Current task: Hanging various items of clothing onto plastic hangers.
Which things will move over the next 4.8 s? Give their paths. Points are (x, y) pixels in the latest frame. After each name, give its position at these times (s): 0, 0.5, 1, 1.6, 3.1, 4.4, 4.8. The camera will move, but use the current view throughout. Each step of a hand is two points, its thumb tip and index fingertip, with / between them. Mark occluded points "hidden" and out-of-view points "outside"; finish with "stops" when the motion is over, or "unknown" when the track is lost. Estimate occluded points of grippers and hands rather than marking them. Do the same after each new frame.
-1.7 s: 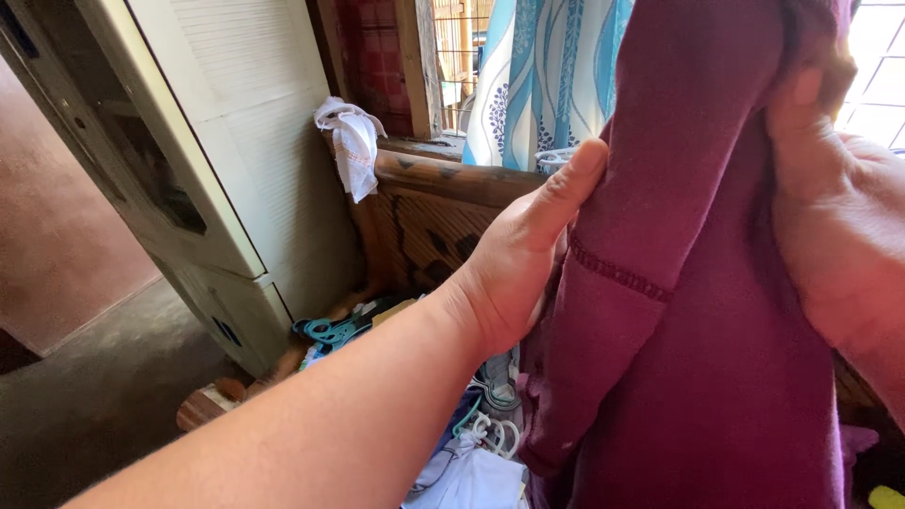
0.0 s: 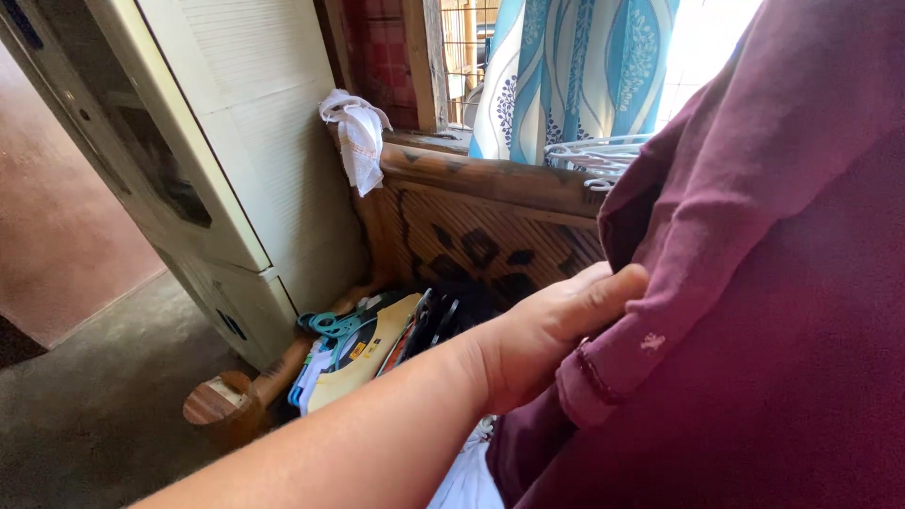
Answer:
maroon garment: (749, 283) (738, 282) (693, 265) (680, 375) outside hidden hidden
gray printed T-shirt: hidden hidden hidden hidden outside (782, 491) (728, 415)
mint green plastic hanger: hidden hidden hidden hidden outside (876, 312) (760, 228)
left hand: (625, 270)/(653, 281) (602, 343)/(643, 317) (664, 491)/(688, 399) outside/(669, 488) outside (820, 323)/(811, 322) (644, 248)/(648, 217)

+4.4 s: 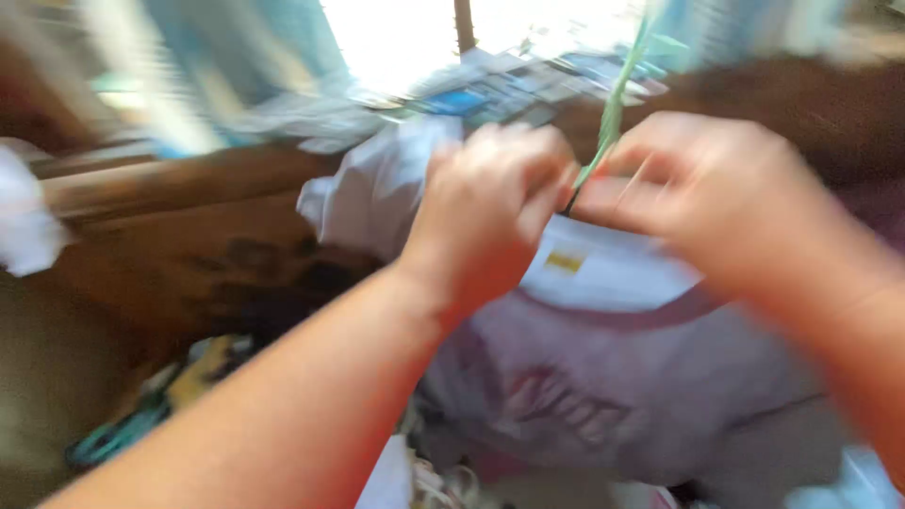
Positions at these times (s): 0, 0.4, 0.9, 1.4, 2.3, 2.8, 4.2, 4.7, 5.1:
gray printed T-shirt: (594, 361) (532, 326) (545, 315) (548, 316) (684, 488) outside hidden outside outside
mint green plastic hanger: (597, 163) (480, 121) (474, 153) (547, 156) (633, 294) outside hidden hidden hidden
left hand: (564, 196)/(557, 197) (381, 194)/(367, 154) (335, 256)/(277, 180) (218, 271)/(189, 261) (449, 351)/(314, 264) unknown
right hand: (584, 221)/(595, 201) (412, 107)/(453, 121) (413, 165)/(460, 162) (505, 172)/(528, 167) (516, 310)/(578, 310) unknown

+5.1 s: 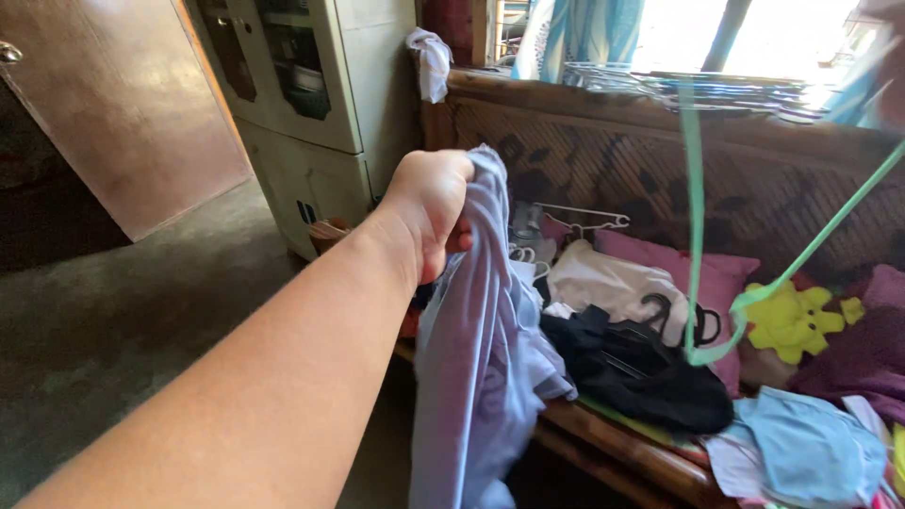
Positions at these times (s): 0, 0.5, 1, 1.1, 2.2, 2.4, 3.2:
gray printed T-shirt: (474, 346) (490, 262) (518, 240) (503, 246) (599, 284) (602, 331) outside
mint green plastic hanger: (687, 249) (600, 204) (605, 185) (603, 190) (718, 237) (749, 331) outside
left hand: (471, 169)/(478, 183) (553, 68)/(572, 66) (485, 166)/(486, 126) (499, 209)/(474, 134) (491, 410)/(507, 396) (495, 345)/(507, 335) outside

